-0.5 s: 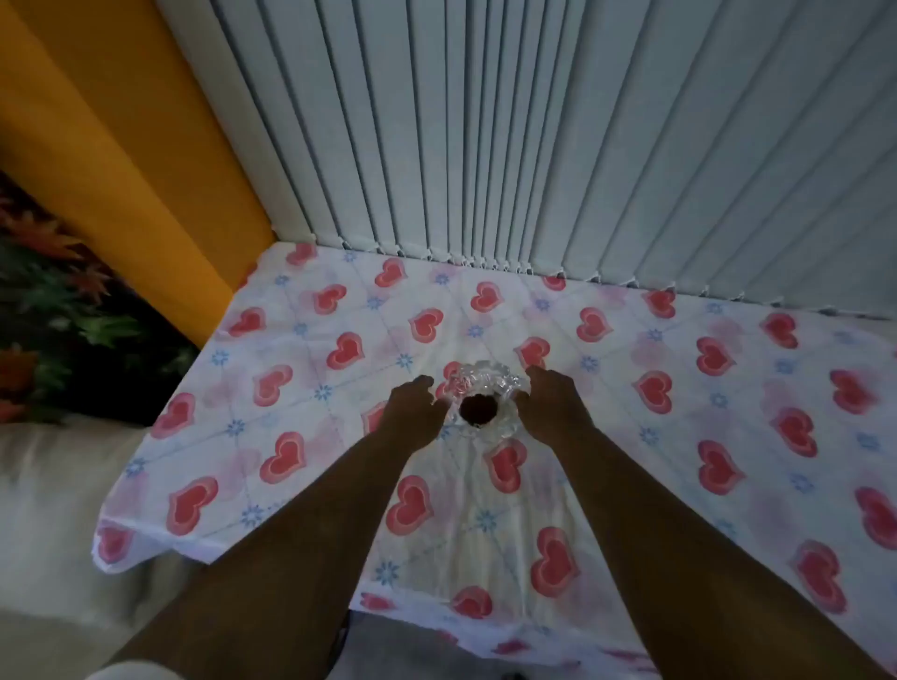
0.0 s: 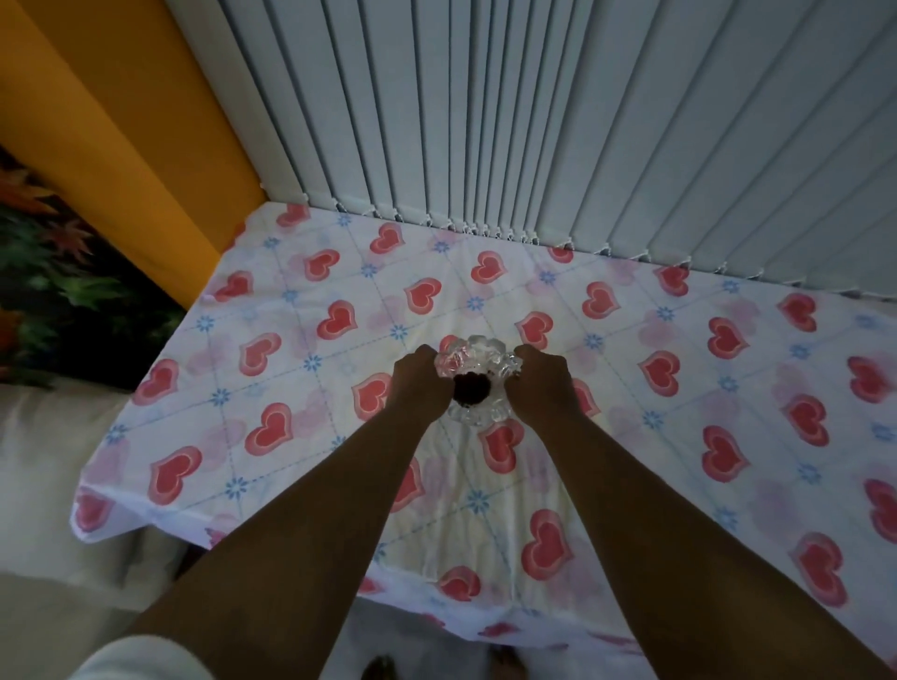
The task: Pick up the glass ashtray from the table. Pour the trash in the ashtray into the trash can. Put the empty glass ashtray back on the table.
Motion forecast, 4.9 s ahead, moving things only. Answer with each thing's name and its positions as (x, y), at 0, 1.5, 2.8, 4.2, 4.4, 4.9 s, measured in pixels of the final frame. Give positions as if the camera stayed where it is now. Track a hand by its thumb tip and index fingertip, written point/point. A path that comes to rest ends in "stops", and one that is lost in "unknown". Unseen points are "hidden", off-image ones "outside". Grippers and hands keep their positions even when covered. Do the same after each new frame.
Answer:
clear glass ashtray: (476, 379) (250, 673) (273, 633) (280, 599) (278, 603) (273, 608)
dark brown lump of trash: (471, 388) outside hidden hidden hidden hidden
left hand: (441, 380)/(438, 366) outside/(211, 675) (246, 636)/(218, 631) (291, 634)/(234, 610) stops
right hand: (522, 376)/(516, 374) (274, 650)/(262, 627) (285, 648)/(248, 624) (288, 567)/(278, 582) (287, 571)/(272, 595) (293, 639)/(276, 566)

